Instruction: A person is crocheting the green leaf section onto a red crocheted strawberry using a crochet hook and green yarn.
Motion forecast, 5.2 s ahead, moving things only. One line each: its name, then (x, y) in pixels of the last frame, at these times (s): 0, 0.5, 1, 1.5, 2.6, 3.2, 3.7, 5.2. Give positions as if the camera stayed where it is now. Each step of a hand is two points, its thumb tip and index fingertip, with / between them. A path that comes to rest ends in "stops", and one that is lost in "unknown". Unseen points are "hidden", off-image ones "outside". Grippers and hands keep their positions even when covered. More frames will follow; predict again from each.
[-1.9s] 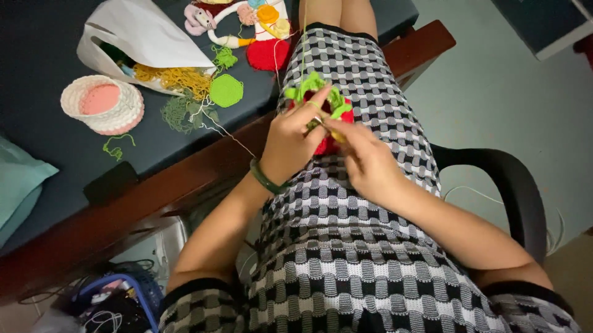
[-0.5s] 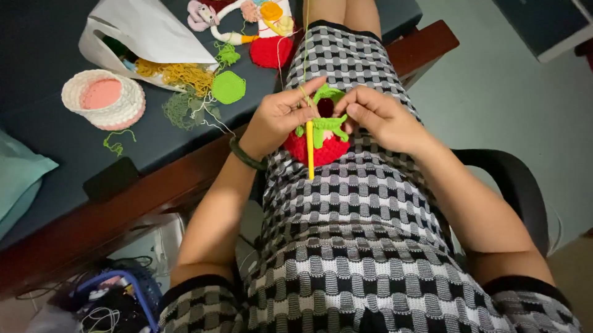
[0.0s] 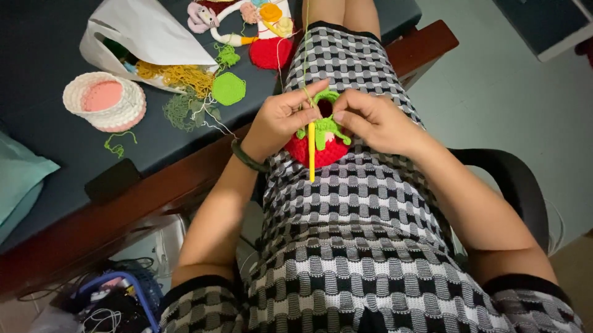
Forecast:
red crocheted strawberry with green leaves: (321, 133) (322, 131) (323, 131) (323, 136) (373, 188) (359, 130) (356, 133) (349, 153)
yellow crochet hook: (311, 150) (317, 146) (343, 127) (340, 130) (404, 199) (380, 119) (377, 122) (387, 128)
green working yarn strand: (305, 65) (303, 63) (305, 60) (288, 69) (267, 164) (292, 58) (291, 58) (291, 75)
left hand: (314, 113)/(321, 81) (321, 107)/(323, 81) (333, 113)/(325, 79) (321, 126)/(332, 106) outside/(327, 315) (366, 128)/(365, 71) (351, 123)/(358, 93) (355, 139)/(359, 97)
right hand: (340, 116)/(334, 118) (350, 98)/(339, 98) (341, 136)/(349, 104) (347, 134)/(329, 121) (430, 206)/(391, 194) (392, 123)/(364, 109) (379, 127)/(363, 107) (387, 133)/(389, 124)

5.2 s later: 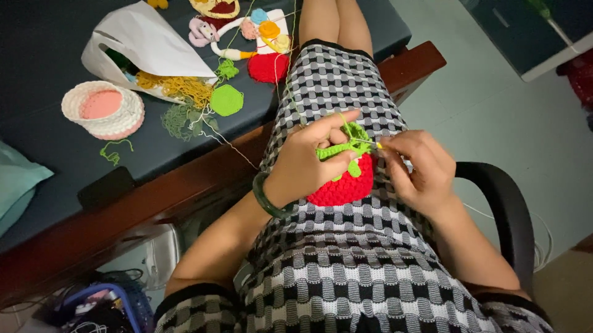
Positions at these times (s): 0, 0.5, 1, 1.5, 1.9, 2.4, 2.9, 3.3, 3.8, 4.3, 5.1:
yellow crochet hook: (381, 145) (391, 154) (384, 159) (376, 151) (380, 150) (381, 158) (380, 153) (385, 156) (382, 166) (375, 155) (381, 170)
green working yarn strand: (291, 94) (291, 95) (293, 94) (294, 92) (294, 94) (297, 93) (304, 92) (307, 91) (309, 93) (304, 93) (309, 94)
left hand: (350, 155)/(355, 116) (351, 162)/(362, 127) (367, 161)/(373, 125) (356, 151)/(350, 115) (351, 153)/(356, 120) (350, 152)/(361, 116) (358, 159)/(353, 107) (354, 158)/(352, 102) (362, 170)/(371, 121) (349, 159)/(353, 155) (357, 160)/(365, 117)
right hand: (380, 149)/(383, 141) (391, 156)/(385, 145) (382, 166)/(370, 148) (375, 154)/(375, 136) (388, 156)/(378, 151) (386, 164)/(369, 150) (380, 158)/(383, 135) (383, 159)/(391, 136) (385, 172)/(367, 156) (374, 161)/(377, 139) (386, 173)/(362, 158)

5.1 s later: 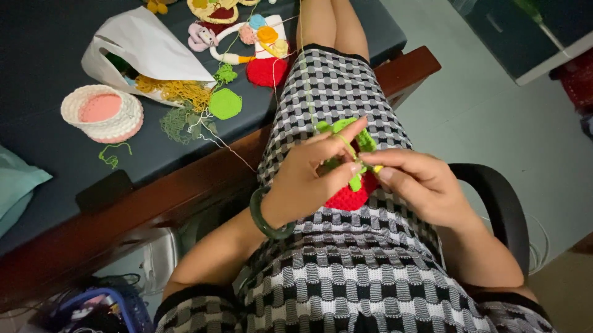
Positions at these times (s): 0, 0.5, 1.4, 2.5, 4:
red crocheted strawberry with green leaves: (349, 169) (344, 169) (349, 169) (340, 168) (339, 153)
yellow crochet hook: (378, 169) (375, 160) (376, 172) (384, 169) (389, 137)
left hand: (354, 160)/(361, 117) (346, 168)/(348, 169) (353, 168)/(368, 149) (349, 167)/(346, 172) (336, 147)/(349, 108)
right hand: (382, 172)/(359, 158) (370, 167)/(378, 141) (382, 176)/(364, 165) (385, 175)/(375, 147) (397, 143)/(382, 121)

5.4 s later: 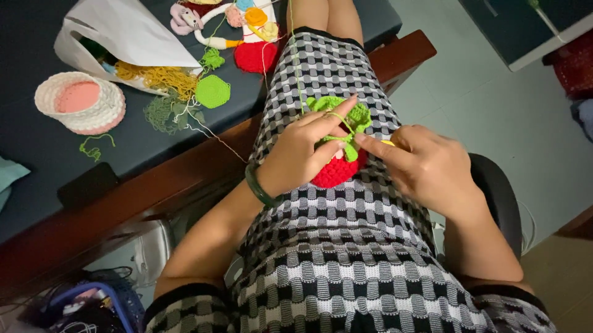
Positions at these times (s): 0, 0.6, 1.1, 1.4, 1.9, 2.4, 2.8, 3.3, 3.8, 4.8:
red crocheted strawberry with green leaves: (338, 146) (336, 144) (331, 144) (335, 147) (331, 143) (338, 154) (338, 153) (336, 158) (335, 160) (334, 153)
yellow crochet hook: (386, 143) (384, 145) (367, 146) (363, 139) (365, 147) (371, 150) (372, 147) (374, 145) (368, 149) (363, 137)
green working yarn strand: (297, 74) (298, 73) (304, 72) (311, 71) (302, 73) (313, 73) (318, 73) (321, 71) (326, 74) (306, 73)
left hand: (344, 143)/(357, 100) (348, 149)/(357, 104) (349, 146)/(346, 98) (344, 144)/(331, 87) (333, 147)/(352, 98) (349, 156)/(347, 83) (353, 146)/(348, 80) (352, 153)/(344, 68) (343, 163)/(355, 95) (347, 145)/(346, 85)
right hand: (396, 154)/(364, 141) (390, 156)/(363, 142) (372, 148)/(358, 133) (362, 145)/(354, 130) (381, 157)/(355, 142) (375, 155)/(358, 141) (379, 153)/(372, 133) (376, 147)/(369, 140) (383, 150)/(376, 151) (368, 141)/(349, 126)

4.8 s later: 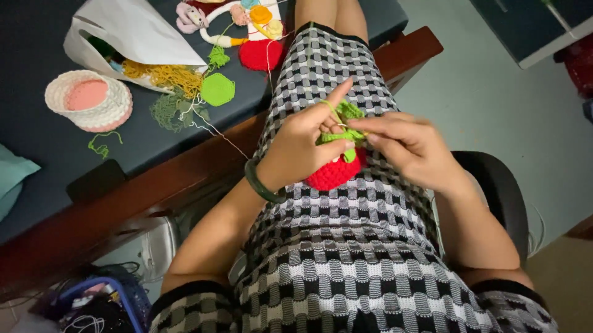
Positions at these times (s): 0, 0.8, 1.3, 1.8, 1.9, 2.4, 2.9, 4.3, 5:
red crocheted strawberry with green leaves: (336, 151) (336, 142) (340, 147) (345, 152) (345, 151) (325, 116) (335, 120) (316, 130) (324, 137)
yellow crochet hook: (366, 135) (366, 93) (364, 86) (365, 88) (370, 92) (340, 87) (355, 92) (339, 129) (342, 128)
green working yarn strand: (309, 70) (314, 65) (310, 68) (308, 70) (313, 70) (305, 51) (300, 59) (282, 61) (303, 59)
left hand: (349, 143)/(348, 82) (324, 116)/(329, 127) (327, 114)/(327, 132) (332, 123)/(330, 135) (329, 120)/(329, 131) (308, 96)/(308, 107) (317, 107)/(319, 116) (322, 130)/(335, 89) (334, 131)/(325, 86)
right hand: (371, 138)/(352, 123) (400, 92)/(366, 80) (352, 122)/(348, 122) (353, 123)/(352, 131) (362, 104)/(360, 124) (341, 113)/(342, 102) (370, 95)/(364, 68) (344, 131)/(327, 120) (348, 135)/(337, 117)

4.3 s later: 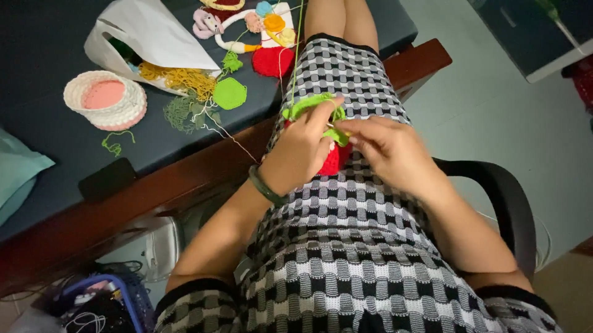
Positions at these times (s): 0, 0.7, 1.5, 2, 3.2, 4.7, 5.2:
red crocheted strawberry with green leaves: (326, 134) (333, 141) (334, 141) (336, 141) (338, 142) (341, 146) (344, 146)
yellow crochet hook: (348, 134) (351, 134) (361, 140) (361, 138) (364, 139) (375, 138) (374, 146)
green working yarn strand: (296, 67) (315, 65) (309, 64) (312, 64) (314, 65) (315, 66) (318, 68)
left hand: (331, 134)/(346, 94) (343, 136)/(336, 93) (337, 136)/(329, 89) (331, 139)/(339, 90) (347, 136)/(338, 94) (347, 137)/(343, 98) (352, 146)/(356, 110)
right hand: (353, 135)/(336, 125) (356, 141)/(346, 122) (363, 144)/(361, 134) (367, 148)/(358, 139) (367, 142)/(366, 127) (380, 142)/(382, 118) (381, 150)/(363, 130)

